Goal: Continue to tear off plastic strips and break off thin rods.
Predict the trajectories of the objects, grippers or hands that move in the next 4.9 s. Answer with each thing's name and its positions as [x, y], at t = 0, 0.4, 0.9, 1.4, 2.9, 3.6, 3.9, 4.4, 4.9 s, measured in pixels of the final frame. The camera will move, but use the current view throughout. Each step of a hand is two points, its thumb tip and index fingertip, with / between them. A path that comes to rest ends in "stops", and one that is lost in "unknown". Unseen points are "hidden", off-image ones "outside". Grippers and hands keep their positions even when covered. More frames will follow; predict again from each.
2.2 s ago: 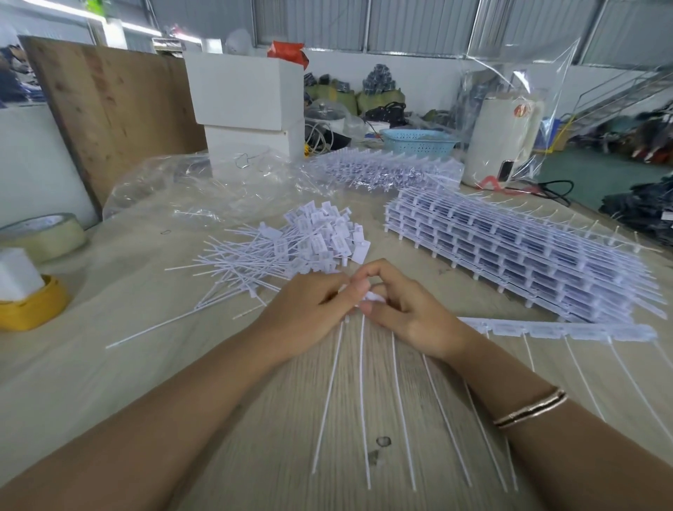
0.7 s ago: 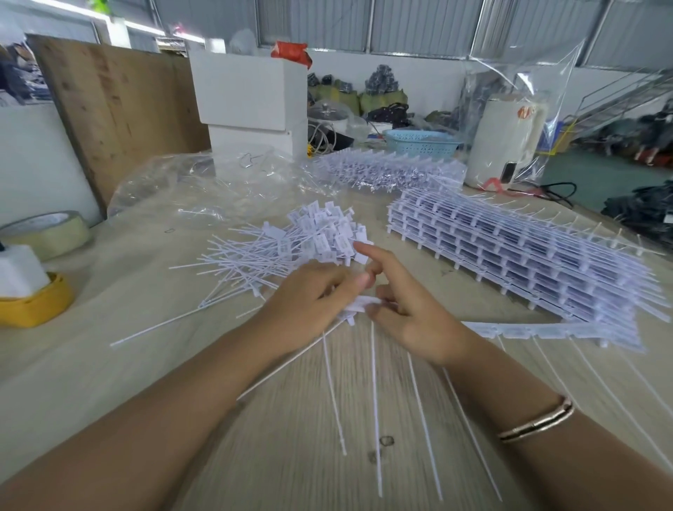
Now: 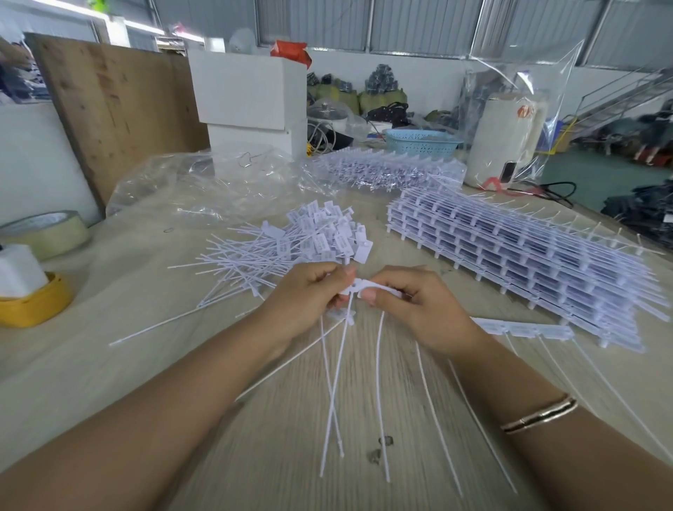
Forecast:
strip of white plastic seals: [480, 326] [510, 331] [485, 328] [384, 299] [377, 293] [387, 278] [418, 251] [373, 298] [377, 292]
left hand: [355, 263]/[360, 295] [340, 237]/[347, 275] [358, 261]/[353, 291] [358, 285]/[346, 303] [355, 275]/[340, 302] [355, 256]/[368, 285] [336, 239]/[354, 262] [365, 267]/[353, 298] [354, 275]/[336, 300]
right hand: [359, 287]/[362, 300] [389, 264]/[379, 279] [379, 301]/[352, 252] [362, 305]/[367, 317] [362, 301]/[369, 314] [367, 281]/[363, 290] [404, 255]/[408, 271] [351, 302]/[350, 248] [356, 298]/[354, 301]

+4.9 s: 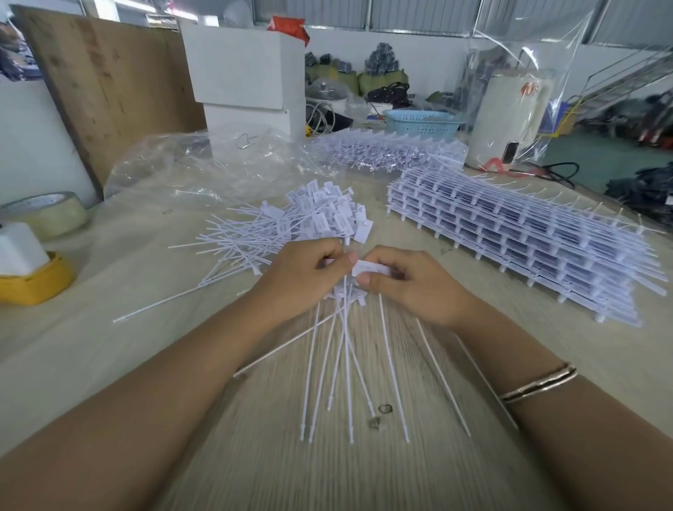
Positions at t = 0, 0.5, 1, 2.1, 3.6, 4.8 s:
strip of white plastic seals: [375, 269] [374, 246] [381, 239] [363, 265] [372, 268] [358, 275]
left hand: [353, 252]/[335, 277] [346, 224]/[354, 255] [350, 219]/[366, 242] [357, 232]/[348, 271] [351, 247]/[338, 272] [352, 233]/[342, 260]
right hand: [355, 275]/[353, 277] [357, 250]/[355, 253] [363, 243]/[369, 252] [352, 269]/[342, 233] [354, 279]/[348, 268] [367, 278]/[349, 226]

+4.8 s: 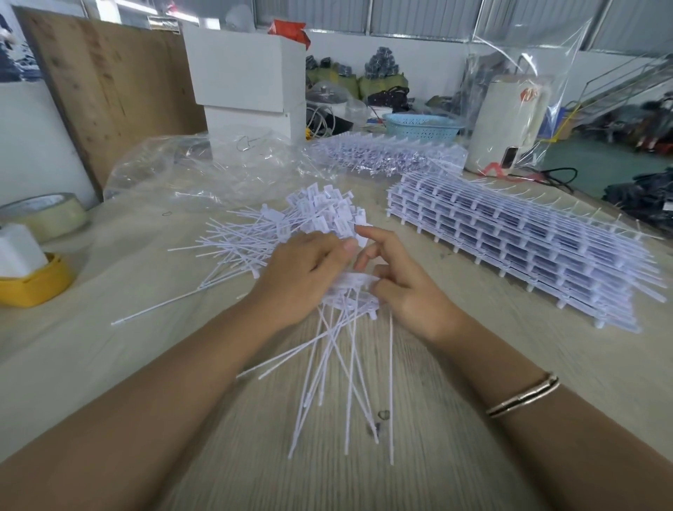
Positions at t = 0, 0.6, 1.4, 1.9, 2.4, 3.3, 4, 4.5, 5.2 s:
strip of white plastic seals: [360, 280] [374, 261] [372, 249] hidden hidden hidden hidden hidden hidden
pile of loose white plastic seals: [294, 220] [294, 220] [294, 220] [294, 220] [294, 220] [294, 220] [294, 220] [294, 220] [327, 223]
small bunch of white plastic seals: [339, 316] [339, 316] [339, 316] [339, 316] [339, 316] [358, 253] hidden hidden hidden
single white plastic seal: [297, 349] [297, 349] [297, 349] [297, 349] [297, 349] [297, 349] [297, 349] [340, 267] hidden
left hand: [354, 238]/[344, 266] [363, 250]/[350, 271] [354, 226]/[363, 269] [352, 238]/[326, 267] [345, 251]/[288, 315] [322, 275]/[327, 273] [286, 204]/[293, 186] [321, 275]/[320, 277] [297, 241]/[309, 225]
right hand: [369, 284]/[351, 231] [359, 270]/[361, 278] [360, 253]/[359, 269] [390, 241]/[393, 266] [399, 236]/[400, 285] [450, 222]/[418, 234] [425, 229]/[396, 245] [421, 234]/[394, 250] [415, 234]/[389, 251]

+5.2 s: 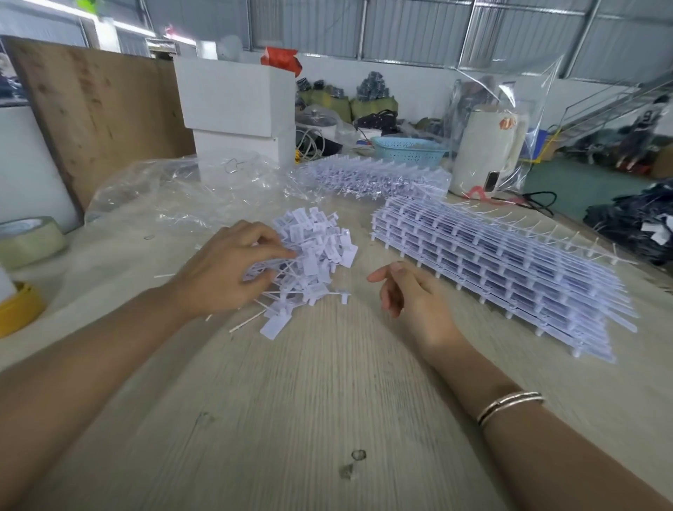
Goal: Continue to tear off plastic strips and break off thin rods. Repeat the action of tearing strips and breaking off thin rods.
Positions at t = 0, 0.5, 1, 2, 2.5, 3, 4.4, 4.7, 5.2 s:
strip of white plastic seals: hidden hidden hidden hidden hidden [472, 307] [434, 309] [417, 311] [285, 294]
pile of loose white plastic seals: [303, 256] [296, 263] [283, 257] [286, 255] [277, 252] stops
left hand: [276, 270]/[290, 253] [283, 301]/[290, 246] [260, 293]/[261, 237] [362, 287]/[369, 262] [441, 292]/[452, 298] [440, 268]/[446, 267] [399, 268]/[400, 261] [376, 231]/[378, 219] [353, 234]/[357, 243]
right hand: [394, 263]/[368, 281] [306, 318]/[324, 271] [325, 284]/[321, 244] [446, 274]/[451, 269] [450, 276]/[454, 271] [442, 250]/[431, 270] [413, 270]/[413, 267] [415, 273]/[411, 272] [515, 238]/[508, 231]

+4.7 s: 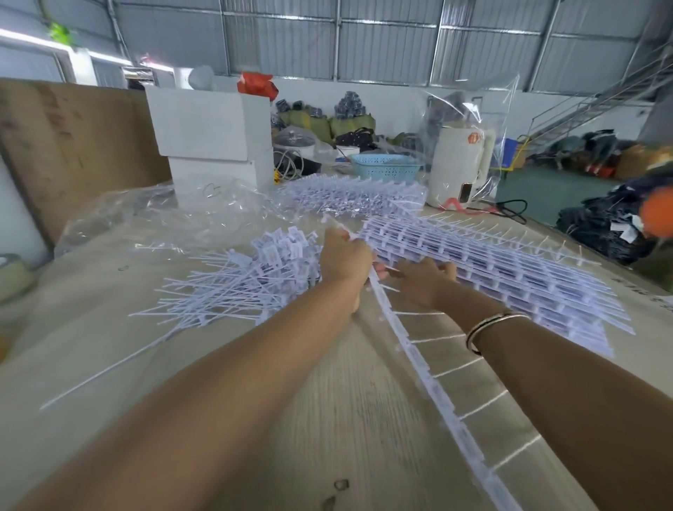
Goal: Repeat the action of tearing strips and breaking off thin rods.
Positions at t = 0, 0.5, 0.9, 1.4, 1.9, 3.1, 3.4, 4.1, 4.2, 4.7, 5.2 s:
strip of white plastic seals: [397, 327] [262, 320] [256, 339] [181, 361] [193, 369] [181, 371] [178, 370] [146, 377] [147, 375] [144, 374] [140, 375]
single white plastic seal: hidden hidden hidden hidden hidden [375, 390] [357, 430] stops
single white plastic seal: hidden hidden hidden hidden hidden hidden hidden hidden [373, 364] [383, 292] [379, 333]
left hand: [352, 250]/[353, 237] [328, 255]/[332, 264] [332, 301]/[339, 314] [340, 301]/[347, 314] [336, 320]/[321, 338] [323, 344]/[329, 328] [317, 341]/[327, 329] [325, 346]/[294, 352] [325, 346]/[293, 348] [325, 348]/[293, 343] [297, 343]/[296, 342]
right hand: [394, 288]/[391, 287] [485, 249]/[477, 243] [424, 256]/[404, 259] [354, 298]/[345, 310] [346, 339]/[351, 347] [357, 329]/[347, 334] [339, 350]/[326, 317] [321, 345]/[316, 333] [322, 340]/[314, 336] [363, 286]/[352, 316] [349, 330]/[328, 303]

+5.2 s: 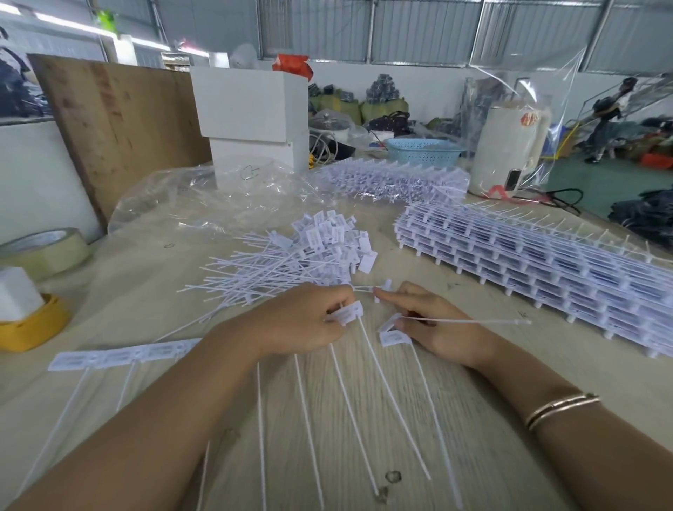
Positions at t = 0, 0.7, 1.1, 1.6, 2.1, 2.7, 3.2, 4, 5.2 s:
strip of white plastic seals: [191, 347] [212, 346] [223, 346] [205, 347] [202, 347] [208, 346] [207, 334] [226, 333] [222, 331]
single white plastic seal: [442, 320] [402, 394] [402, 394] [402, 394] [402, 394] [402, 394] hidden hidden hidden
left hand: [341, 327]/[340, 325] [357, 326]/[362, 319] [366, 325]/[374, 304] [371, 324]/[342, 332] [365, 317]/[341, 332] [347, 313]/[364, 310] [366, 304]/[378, 294] [358, 331]/[344, 337] [336, 321]/[348, 311]
right hand: [393, 317]/[372, 288] [418, 321]/[378, 304] [372, 329]/[369, 313] [379, 307]/[391, 335] [407, 290]/[388, 281] [369, 339]/[354, 313] [373, 324]/[358, 295] [371, 316]/[379, 331] [415, 318]/[369, 307]

